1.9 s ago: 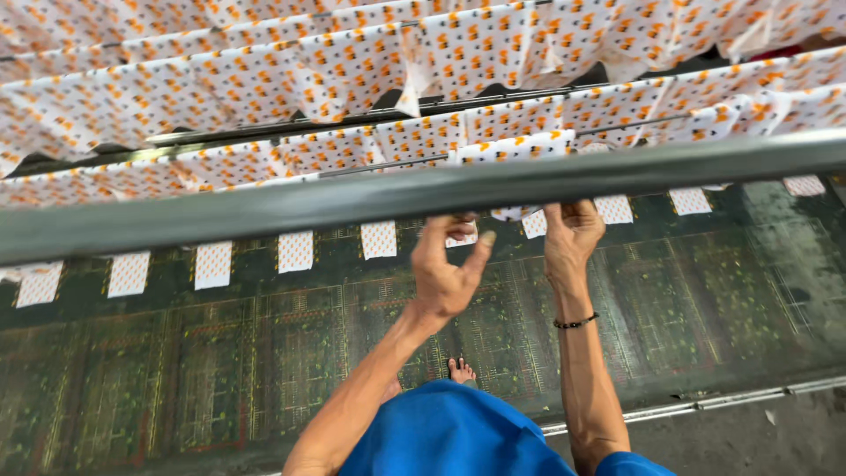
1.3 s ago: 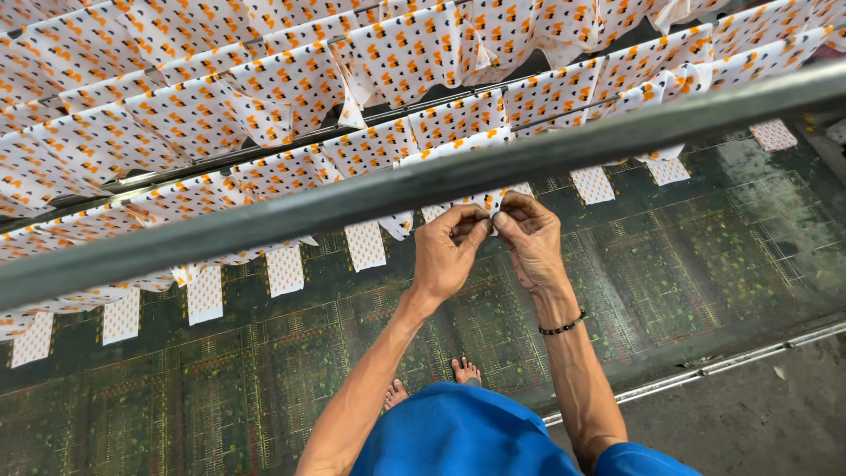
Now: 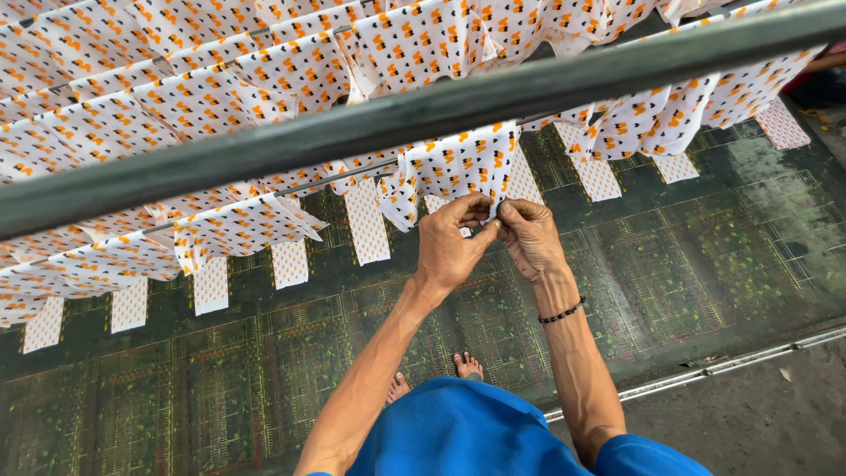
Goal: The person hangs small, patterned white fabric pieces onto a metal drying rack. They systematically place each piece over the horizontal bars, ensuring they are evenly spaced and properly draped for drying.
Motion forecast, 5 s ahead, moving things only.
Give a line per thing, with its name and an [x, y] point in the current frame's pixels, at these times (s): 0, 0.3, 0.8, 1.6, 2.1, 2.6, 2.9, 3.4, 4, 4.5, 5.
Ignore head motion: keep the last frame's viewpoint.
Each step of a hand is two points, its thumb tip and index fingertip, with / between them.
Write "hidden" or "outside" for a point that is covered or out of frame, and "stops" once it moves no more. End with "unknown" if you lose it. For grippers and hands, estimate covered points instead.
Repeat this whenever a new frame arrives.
white fabric piece with orange and black print: [460, 165] [464, 164] [464, 169] [463, 177] [468, 164] [428, 137] [365, 173] [363, 196] [347, 202] stops
white fabric piece with orange and black print: hidden hidden hidden hidden hidden [418, 173] [418, 173] [418, 173] [434, 186] [464, 179] [522, 165]
left hand: [497, 218]/[489, 197] [480, 211]/[481, 197] [461, 215]/[464, 203] [499, 245]/[497, 234] [421, 201]/[440, 184] [382, 115]/[391, 120] [308, 160]/[315, 158] [314, 215]/[310, 206] [481, 223]/[464, 202] [482, 192]/[481, 176] [511, 193]/[502, 191]
right hand: [502, 204]/[501, 208] [507, 205]/[503, 210] [506, 199]/[508, 200] [493, 182]/[491, 187] [500, 128]/[483, 139] [473, 95]/[458, 98] [399, 132]/[390, 143] [466, 173]/[490, 161] [529, 163]/[527, 158] [528, 157]/[524, 156] [506, 173]/[502, 164]

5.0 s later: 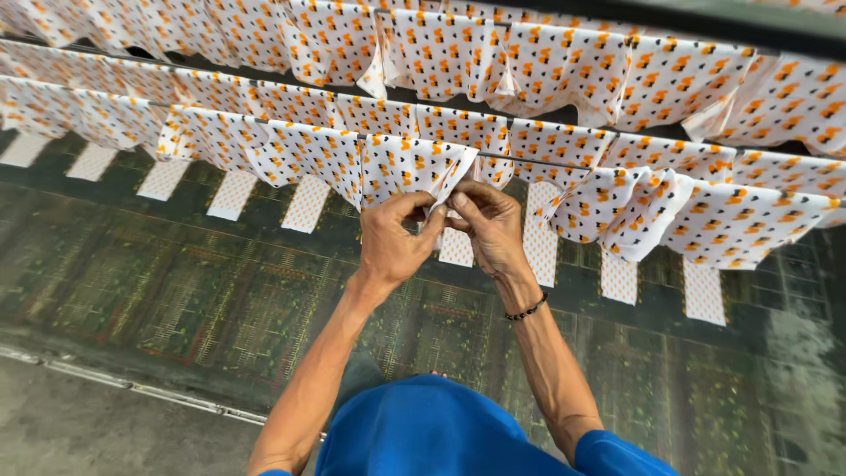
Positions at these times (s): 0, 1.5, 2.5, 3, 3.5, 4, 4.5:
white fabric piece with orange and black print: [415, 169] [526, 191] [541, 158] [440, 138] [407, 168] [409, 168] [415, 163]
bunched white fabric with orange and black print: [621, 209] [642, 204] [573, 194] stops
left hand: [445, 210]/[437, 204] [575, 233]/[582, 227] [518, 114]/[538, 125] [415, 96]/[398, 89] [364, 138]/[348, 109] [364, 156]/[346, 134] [360, 153]/[344, 137]
right hand: [459, 195]/[460, 186] [613, 218]/[596, 197] [618, 132]/[610, 133] [504, 111]/[493, 116] [450, 146]/[455, 145] [472, 187]/[477, 187] [778, 215]/[835, 199]

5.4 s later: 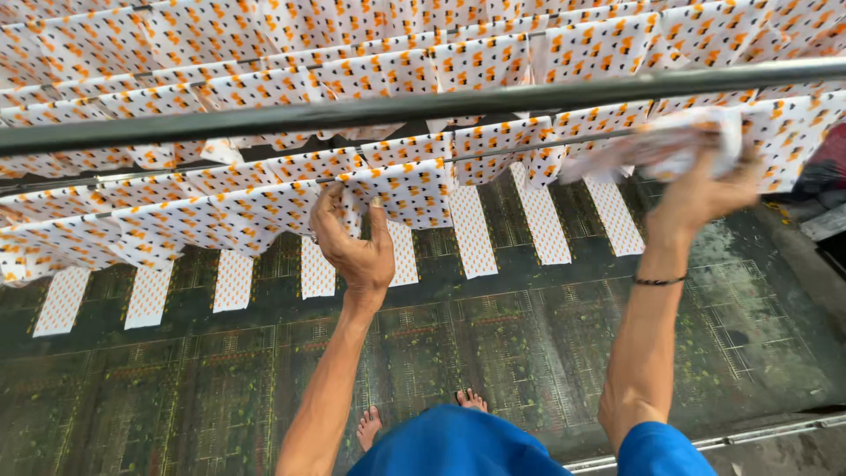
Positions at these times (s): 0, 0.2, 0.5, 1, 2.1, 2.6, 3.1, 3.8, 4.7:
white fabric piece with orange and black print: [399, 193] [402, 191] [390, 198] [392, 202] [427, 181] [517, 187] [525, 183] [537, 169] [620, 157]
white fabric piece with orange and black print: hidden hidden hidden hidden [355, 192] [396, 193] [397, 203] [513, 181] [513, 181]
white fabric piece with orange and black print: [641, 149] [642, 165] [642, 165] [642, 165] [642, 165] [642, 165] [642, 165] [676, 149] [779, 131]
left hand: [372, 202]/[340, 190] [385, 206]/[348, 195] [448, 222]/[421, 212] [430, 240]/[429, 231] [358, 183]/[337, 178] [348, 190]/[345, 191] [353, 195]/[341, 194] [522, 208]/[507, 195] [573, 161]/[563, 153]
right hand: [697, 138]/[736, 138] [653, 182]/[684, 192] [437, 231]/[439, 219] [429, 258]/[441, 232] [472, 147]/[464, 140] [562, 178]/[561, 167] [565, 173]/[565, 170] [604, 176]/[619, 171] [707, 163]/[716, 156]

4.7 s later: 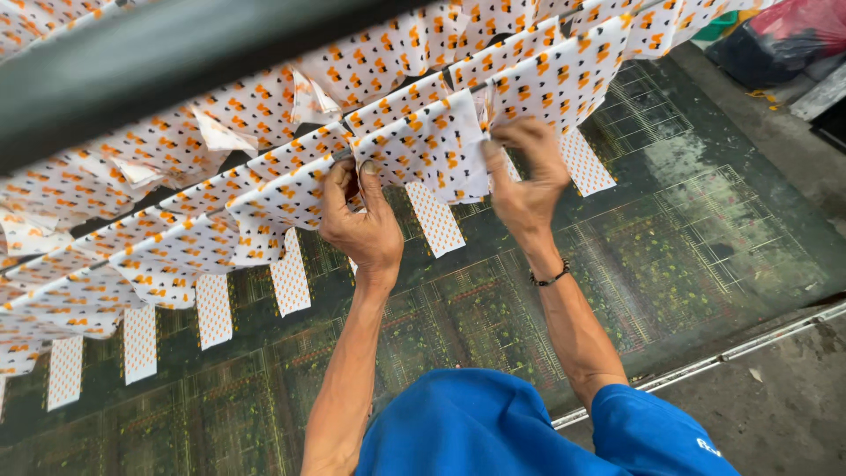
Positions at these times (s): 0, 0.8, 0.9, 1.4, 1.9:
white fabric piece with orange and black print: [555, 82] [568, 99] [573, 99] [580, 99] [598, 96]
left hand: [362, 167]/[349, 161] [496, 121]/[482, 98] [495, 112]/[489, 98] [493, 118]/[490, 107] [534, 117]/[508, 102]
right hand: [498, 134]/[503, 125] [654, 61]/[649, 58] [650, 63]/[648, 60] [675, 32]/[667, 46] [678, 36]/[671, 41]

